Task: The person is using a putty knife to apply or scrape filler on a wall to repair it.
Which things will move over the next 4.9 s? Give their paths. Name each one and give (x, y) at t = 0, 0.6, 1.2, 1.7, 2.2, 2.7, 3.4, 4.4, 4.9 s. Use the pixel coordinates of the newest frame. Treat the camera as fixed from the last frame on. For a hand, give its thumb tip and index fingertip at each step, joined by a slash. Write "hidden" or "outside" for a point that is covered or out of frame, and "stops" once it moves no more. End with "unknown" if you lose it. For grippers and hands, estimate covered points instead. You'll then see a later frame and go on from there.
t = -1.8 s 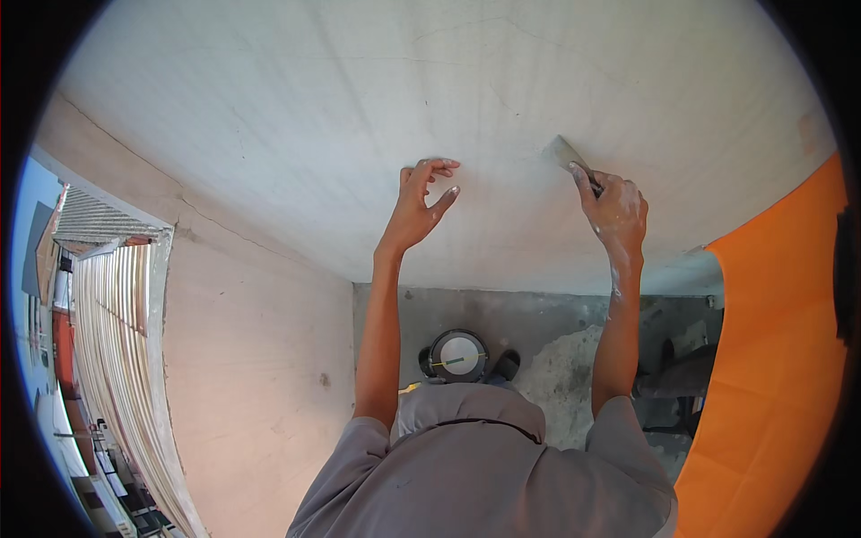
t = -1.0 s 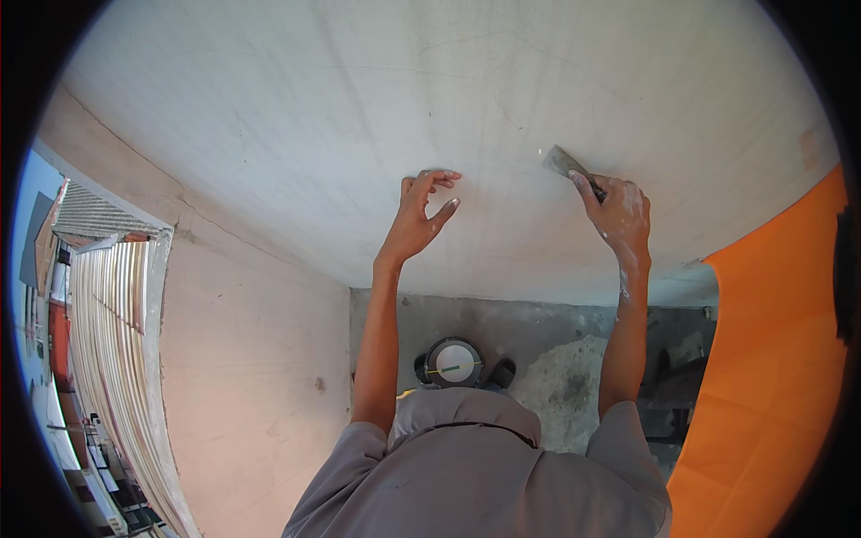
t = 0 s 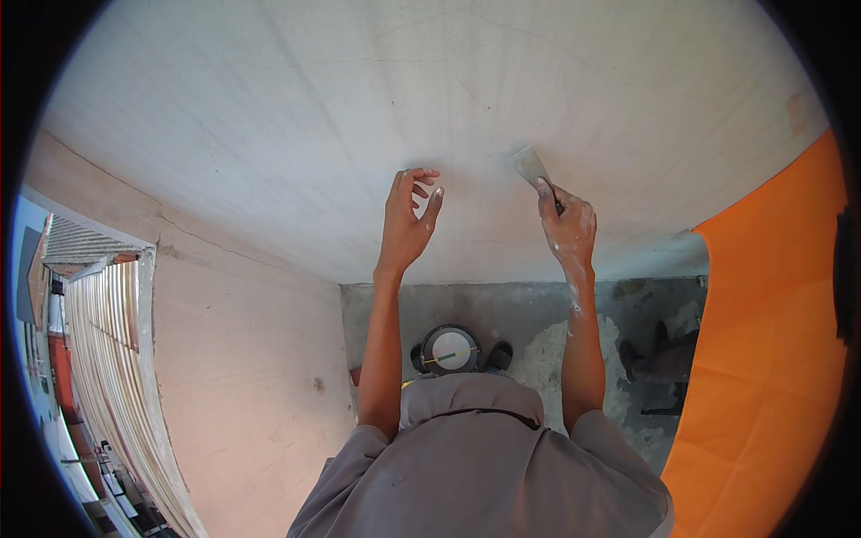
metal putty knife with black handle: (537, 174) (494, 142) (523, 162) (516, 168) (516, 181) stops
left hand: (440, 189)/(434, 172) (453, 199)/(447, 174) (443, 213)/(439, 187) (442, 202)/(440, 178) (441, 196)/(440, 171) stops
right hand: (536, 176)/(542, 198) (506, 151)/(526, 167) (522, 166)/(530, 204) (516, 170)/(524, 207) (514, 181)/(521, 216) (510, 180)/(516, 215) (513, 185)/(515, 220) (507, 182)/(506, 222) (510, 183)/(519, 221)

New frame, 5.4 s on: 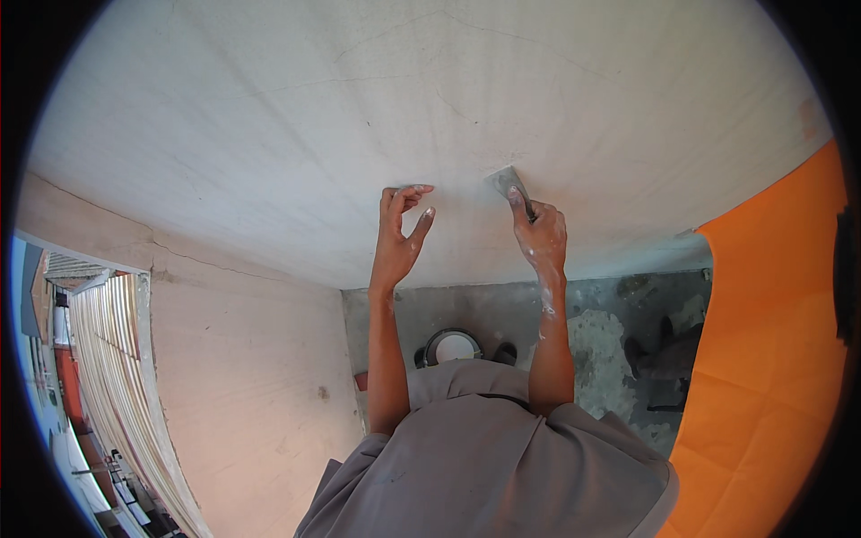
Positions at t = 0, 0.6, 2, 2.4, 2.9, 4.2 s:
right hand: (511, 191)/(523, 225) (501, 190)/(515, 228) (526, 195)/(531, 197) (512, 193)/(504, 204) (517, 191)/(519, 187) (510, 188)/(511, 189)

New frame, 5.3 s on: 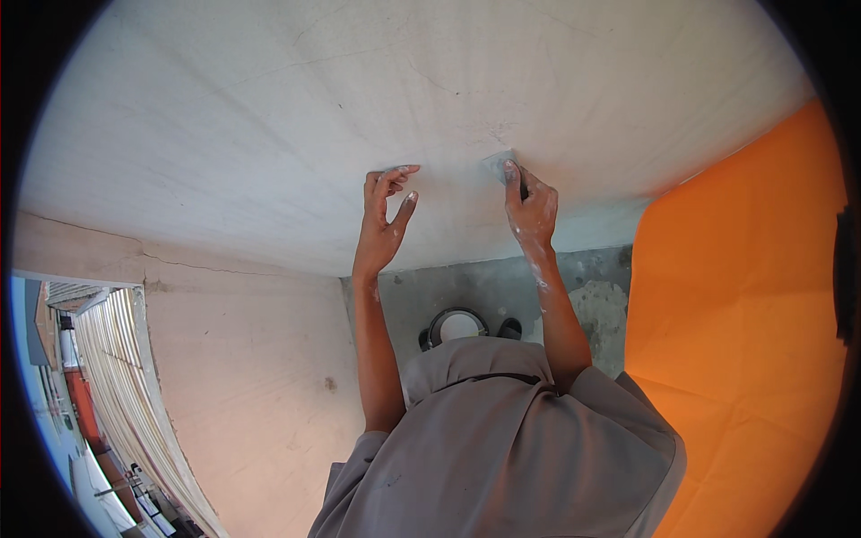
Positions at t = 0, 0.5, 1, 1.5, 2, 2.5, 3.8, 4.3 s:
metal putty knife with black handle: (509, 169) (501, 168) (501, 165) (506, 162) (504, 154) (493, 152) (535, 162) (524, 165)
left hand: (416, 197)/(415, 170) (417, 198)/(416, 172) (417, 195)/(413, 170) (417, 197)/(415, 170) (416, 196)/(414, 169) (420, 195)/(419, 168) (417, 179)/(424, 167) (421, 177)/(421, 159)
right hand: (508, 166)/(509, 169) (500, 161)/(491, 186) (499, 159)/(497, 175) (509, 156)/(513, 161) (509, 149)/(515, 152) (492, 144)/(483, 177) (538, 168)/(536, 175) (525, 168)/(513, 184)

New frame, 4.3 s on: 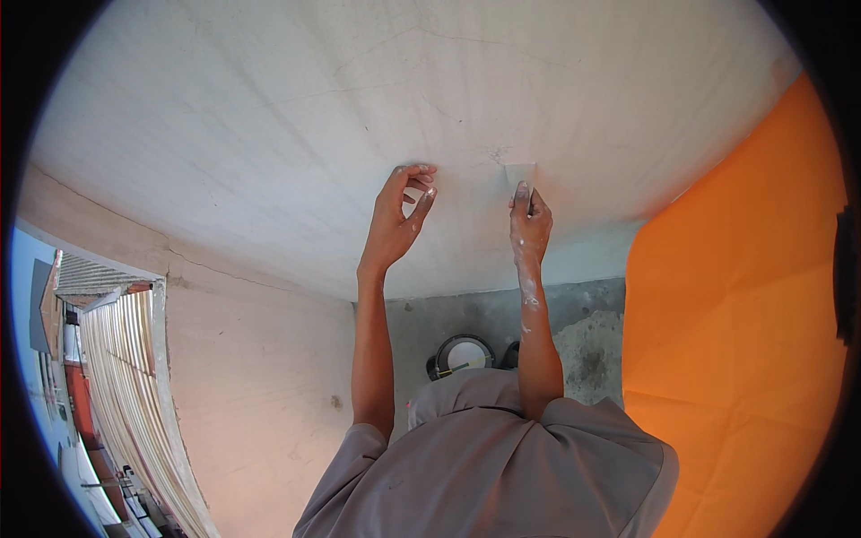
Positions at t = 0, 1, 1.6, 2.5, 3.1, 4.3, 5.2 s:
metal putty knife with black handle: (522, 183) (524, 175) (513, 175) (509, 173) (507, 163) (509, 151) (492, 142)
left hand: (432, 189)/(432, 173) (429, 200)/(431, 181) (434, 204)/(433, 190) (432, 209)/(434, 200) (430, 212)/(432, 204) stops
right hand: (523, 185)/(513, 201) (527, 175)/(532, 182) (513, 176)/(518, 184) (505, 172)/(498, 195) (506, 159)/(507, 174) (507, 148)/(504, 169) (486, 137)/(487, 157)

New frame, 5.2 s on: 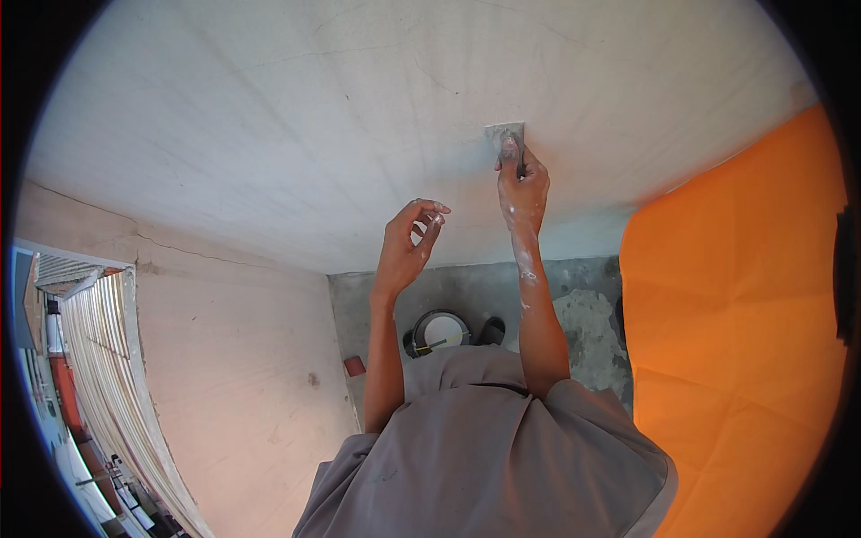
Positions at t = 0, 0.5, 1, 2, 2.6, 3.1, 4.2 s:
metal putty knife with black handle: (509, 144) (510, 134) (518, 129) (493, 125) (502, 126) stops
right hand: (504, 139)/(500, 158) (507, 130)/(505, 145) (521, 128)/(523, 137) (492, 122)/(480, 151) (498, 124)/(489, 155) (501, 121)/(500, 154) (501, 116)/(505, 137)

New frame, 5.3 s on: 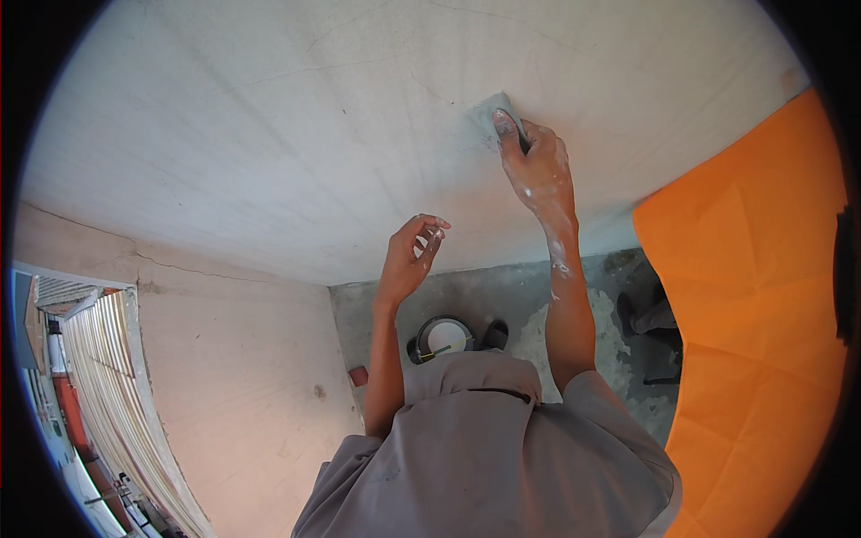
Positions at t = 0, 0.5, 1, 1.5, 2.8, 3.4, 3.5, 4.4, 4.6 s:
metal putty knife with black handle: (499, 118) (529, 157) (509, 154) (509, 153) (496, 138) (524, 156) stops
right hand: (502, 115)/(516, 150) (531, 154)/(527, 182) (509, 154)/(501, 160) (509, 157)/(503, 165) (498, 138)/(492, 149) (525, 152)/(519, 175) (525, 151)/(521, 165) (523, 149)/(518, 163) (528, 151)/(531, 158)

